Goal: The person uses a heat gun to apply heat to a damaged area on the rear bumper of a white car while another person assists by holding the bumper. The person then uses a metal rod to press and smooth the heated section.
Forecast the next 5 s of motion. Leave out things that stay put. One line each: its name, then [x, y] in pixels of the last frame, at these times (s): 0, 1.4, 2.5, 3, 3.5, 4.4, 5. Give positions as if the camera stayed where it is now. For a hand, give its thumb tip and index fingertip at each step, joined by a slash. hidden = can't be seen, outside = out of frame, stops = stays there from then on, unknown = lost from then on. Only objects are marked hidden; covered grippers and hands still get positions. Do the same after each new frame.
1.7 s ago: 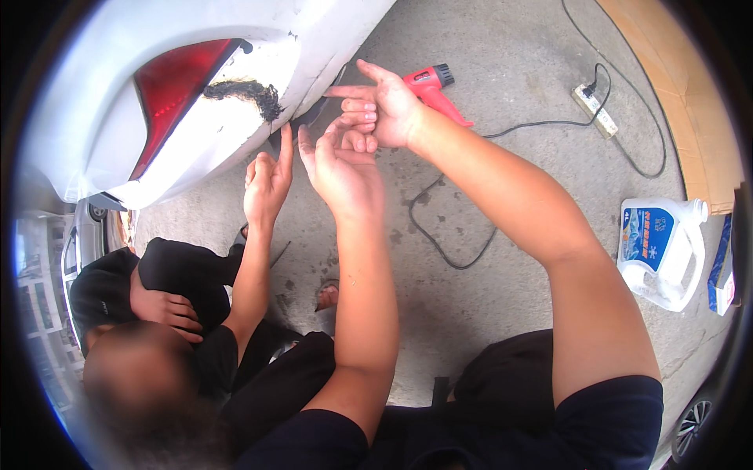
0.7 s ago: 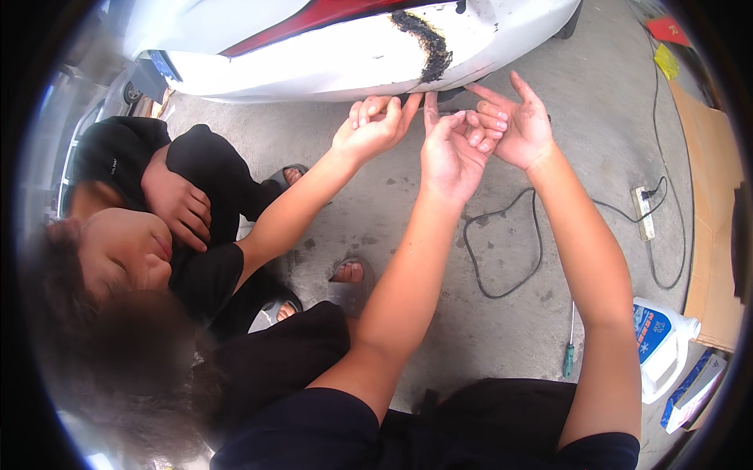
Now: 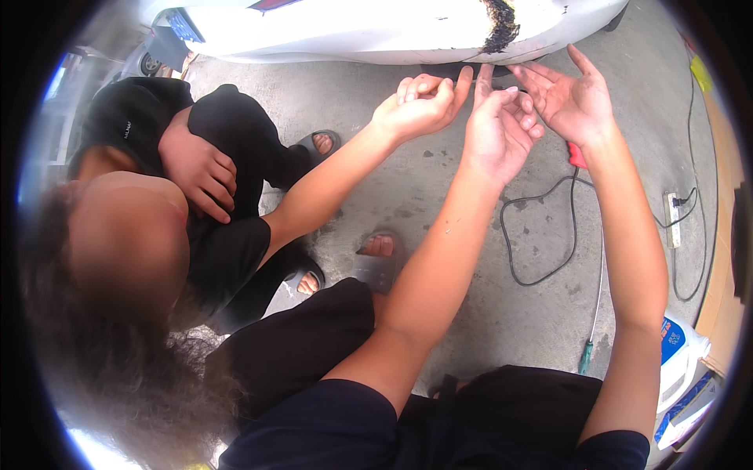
left hand: [510, 91]/[492, 63] [484, 82]/[478, 53] [472, 77]/[484, 65] [462, 78]/[477, 63] [442, 76]/[453, 60] [441, 420]/[482, 371] [445, 422]/[478, 369]
right hand: [565, 48]/[520, 63] [530, 51]/[502, 56] [526, 47]/[500, 52] [549, 52]/[502, 60] [556, 54]/[497, 57] [547, 54]/[493, 48] [542, 53]/[487, 48]

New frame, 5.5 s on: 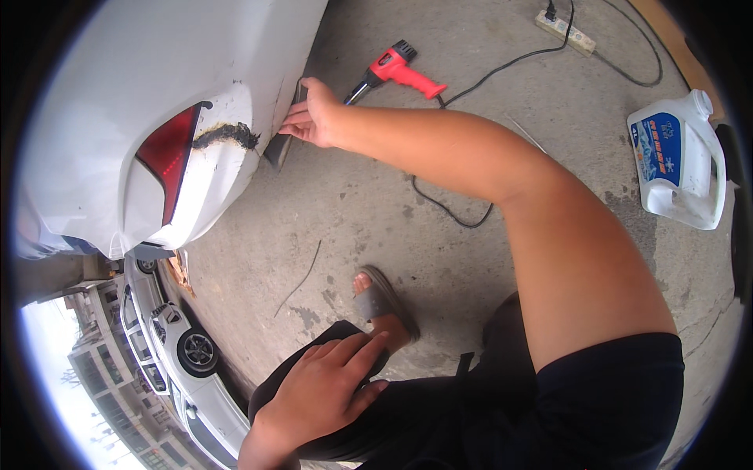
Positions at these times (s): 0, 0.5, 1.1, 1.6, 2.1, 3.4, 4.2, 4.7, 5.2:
left hand: [384, 386]/[383, 336] [386, 389]/[387, 337] [386, 389]/[388, 337] [390, 388]/[393, 336] [385, 384]/[387, 332] [385, 383]/[387, 331] [383, 375]/[388, 327] [392, 369]/[397, 323] [406, 359]/[414, 311]
right hand: [303, 79]/[281, 114] [303, 79]/[283, 112] [303, 79]/[284, 113] [302, 76]/[300, 106] [316, 92]/[309, 108] [315, 93]/[292, 107] [320, 100]/[305, 115] [341, 99]/[336, 110] [413, 76]/[420, 79]

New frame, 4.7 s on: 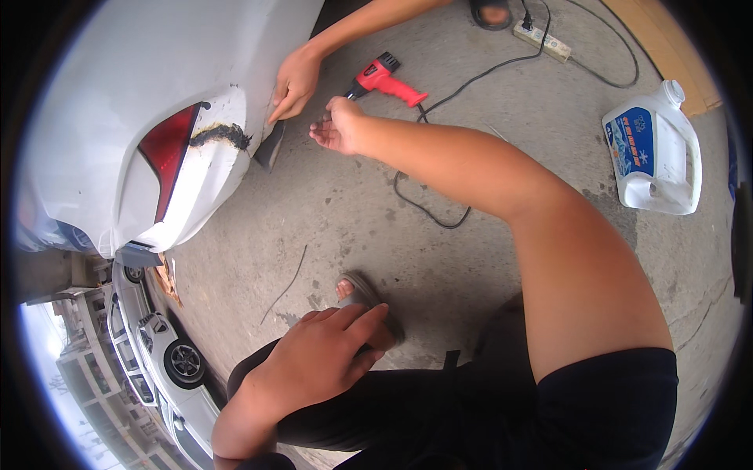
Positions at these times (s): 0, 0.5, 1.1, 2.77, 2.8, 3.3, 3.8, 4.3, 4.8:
red heat gun: [378, 78] [379, 77] [379, 78] [374, 79] [374, 80] [382, 88] [393, 84] [389, 94] [381, 82]
left hand: [374, 357]/[378, 311] [388, 346]/[394, 299] [388, 333]/[394, 286] [353, 336]/[352, 300] [353, 336]/[352, 300] [351, 343]/[351, 303] [277, 291]/[277, 286] [356, 253]/[362, 239] [357, 232]/[367, 221]
right hand: [327, 107]/[323, 117] [395, 86]/[402, 89] [414, 102]/[417, 94] [400, 97]/[403, 95] [399, 98]/[402, 97] [389, 109]/[392, 110] [408, 111]/[413, 105] [420, 119]/[430, 103] [521, 154]/[528, 135]

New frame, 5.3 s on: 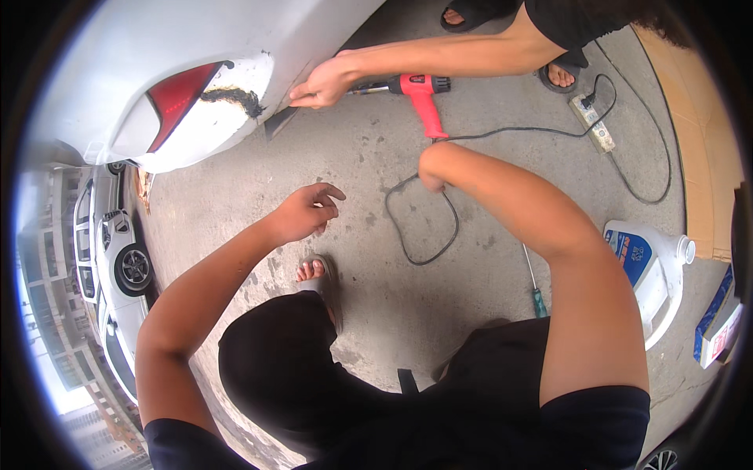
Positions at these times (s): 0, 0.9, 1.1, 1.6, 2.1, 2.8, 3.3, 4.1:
left hand: [331, 213]/[342, 201] [279, 134]/[282, 112] [273, 133]/[279, 114] [266, 134]/[282, 108] [263, 135]/[277, 110] [258, 134]/[278, 110] stops
right hand: [447, 186]/[450, 184] [481, 191]/[487, 188] [418, 181]/[427, 179] [320, 145]/[323, 135] [312, 100]/[328, 74] [301, 142]/[302, 114] [295, 145]/[300, 101] [375, 204]/[385, 166]

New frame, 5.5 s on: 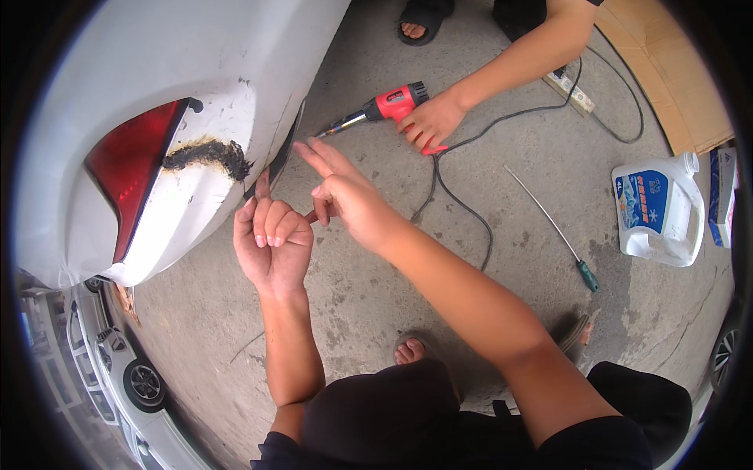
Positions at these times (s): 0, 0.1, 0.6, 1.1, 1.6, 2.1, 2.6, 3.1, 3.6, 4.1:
right hand: [322, 187]/[316, 143] [347, 206]/[337, 164] [433, 280]/[420, 257] [431, 283]/[419, 258] [431, 280]/[419, 261] [427, 282]/[416, 266] [427, 279]/[416, 261] [309, 158]/[303, 132] [299, 135]/[294, 125] [295, 139]/[284, 123]

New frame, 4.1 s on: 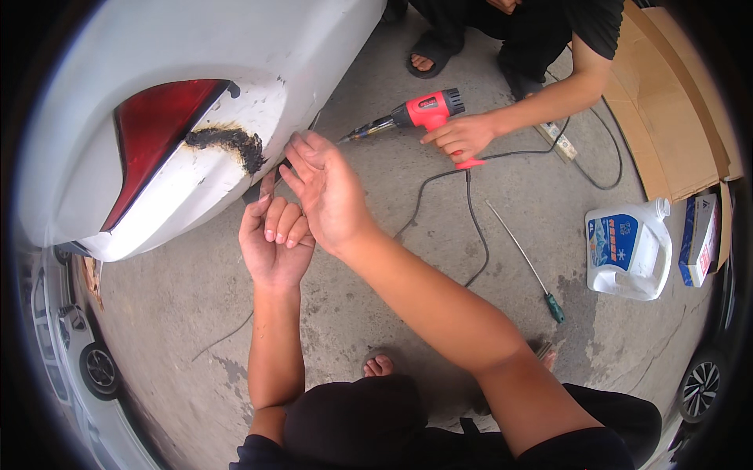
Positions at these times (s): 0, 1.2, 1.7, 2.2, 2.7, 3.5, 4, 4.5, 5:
left hand: [262, 199]/[278, 163] [266, 194]/[267, 164] [271, 194]/[275, 161] [276, 191]/[278, 164] [279, 184]/[277, 159] [287, 188]/[279, 156] [280, 191]/[273, 159] [278, 192]/[271, 161] [274, 187]/[269, 158]
right hand: [313, 145]/[298, 129] [375, 176]/[360, 180] [321, 99]/[308, 124] [329, 98]/[310, 118] [324, 102]/[312, 120] [336, 100]/[320, 119] [330, 99]/[314, 119] [331, 96]/[302, 121] [327, 92]/[312, 117]

